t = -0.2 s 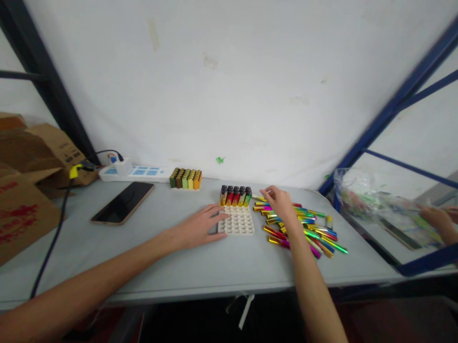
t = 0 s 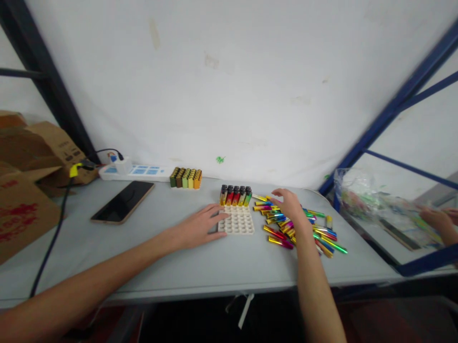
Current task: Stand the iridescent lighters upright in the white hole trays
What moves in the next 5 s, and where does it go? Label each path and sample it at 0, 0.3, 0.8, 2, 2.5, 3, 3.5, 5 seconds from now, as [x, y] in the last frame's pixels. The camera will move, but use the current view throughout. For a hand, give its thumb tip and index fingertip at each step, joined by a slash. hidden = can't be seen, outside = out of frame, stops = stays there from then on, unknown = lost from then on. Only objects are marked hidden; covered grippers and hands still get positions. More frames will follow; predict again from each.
red-gold iridescent lighter: [274, 232] [274, 232] [276, 233] [227, 200] [228, 201] [226, 200] stops
right hand: [271, 199]/[271, 196] [271, 198]/[270, 196] [285, 245]/[281, 229] [227, 202]/[228, 197] [230, 201]/[229, 192] [223, 200]/[232, 198] [222, 198]/[230, 201] [258, 200]/[258, 198]

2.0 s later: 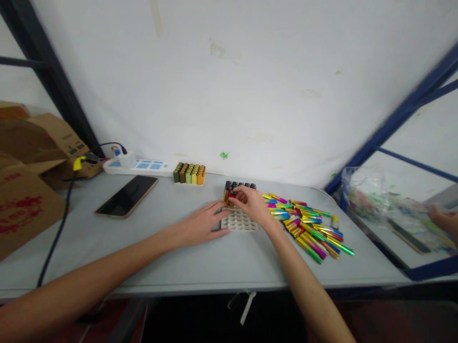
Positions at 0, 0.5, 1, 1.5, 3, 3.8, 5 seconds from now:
magenta-gold iridescent lighter: [288, 242] [288, 242] [288, 242] [288, 242] [288, 242] [261, 201] [238, 198]
right hand: [231, 199]/[231, 194] [234, 198]/[233, 189] [227, 196]/[235, 195] [225, 195]/[234, 198] [263, 197]/[263, 196] [263, 204]/[259, 204] [242, 196]/[239, 188]

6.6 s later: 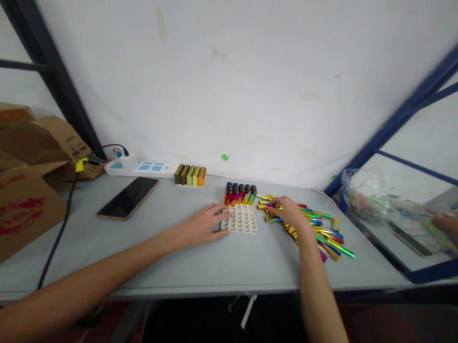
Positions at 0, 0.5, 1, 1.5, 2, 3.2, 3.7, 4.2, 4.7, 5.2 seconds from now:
blue-gold iridescent lighter: hidden hidden [272, 203] [264, 196] [248, 198] [242, 200] stops
silver-gold iridescent lighter: [266, 198] [266, 198] [266, 198] [266, 198] [266, 198] [266, 198] [266, 198] [267, 195] [269, 187] [271, 186]
right hand: [269, 207]/[269, 204] [272, 201]/[269, 198] [269, 205]/[269, 202] [266, 193]/[268, 184] [250, 198]/[250, 194] [245, 198]/[240, 195] [275, 194]/[272, 190] [269, 197]/[269, 195] [271, 189]/[273, 184] [276, 185]/[277, 177]

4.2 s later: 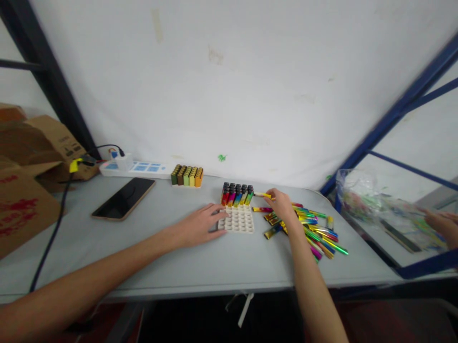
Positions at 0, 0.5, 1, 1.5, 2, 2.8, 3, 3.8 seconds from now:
silver-gold iridescent lighter: [263, 195] [265, 187] [267, 186] [266, 190] [259, 196] [246, 200] stops
right hand: [265, 198]/[265, 195] [267, 189]/[269, 184] [272, 186]/[273, 177] [267, 187]/[271, 178] [258, 193]/[262, 189] [252, 197]/[252, 194] [252, 198]/[252, 194] [271, 199]/[268, 198]

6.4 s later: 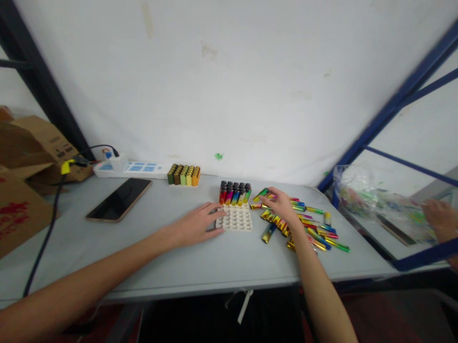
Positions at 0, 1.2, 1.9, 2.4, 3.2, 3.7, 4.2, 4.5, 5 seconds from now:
green-gold iridescent lighter: [260, 195] [248, 202] [248, 199] stops
blue-gold iridescent lighter: hidden hidden hidden [260, 187] [238, 193] [228, 198] [225, 201] stops
right hand: [260, 197]/[262, 196] [253, 197]/[259, 200] [253, 192]/[256, 196] [258, 192]/[257, 183] [238, 195]/[240, 187] [225, 199]/[230, 194] [220, 197]/[231, 198] [220, 197]/[231, 200] [218, 198]/[227, 198]

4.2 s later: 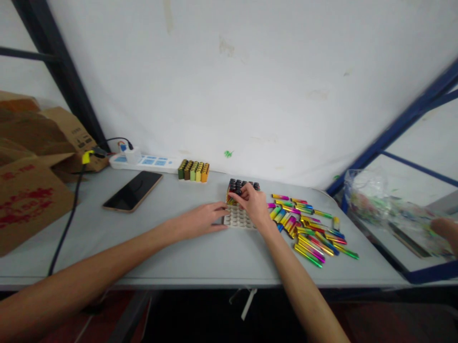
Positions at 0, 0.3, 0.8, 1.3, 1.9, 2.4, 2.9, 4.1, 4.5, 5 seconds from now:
red-gold iridescent lighter: hidden hidden hidden hidden [306, 252] [306, 252] [304, 237] [242, 196] stops
right hand: [229, 194]/[239, 196] [229, 194]/[239, 198] [226, 195]/[235, 196] [225, 197]/[233, 192] [279, 192]/[280, 198] [310, 254]/[307, 243] [308, 241]/[303, 234] [244, 195]/[246, 190] [245, 195]/[244, 188] [244, 193]/[247, 191]

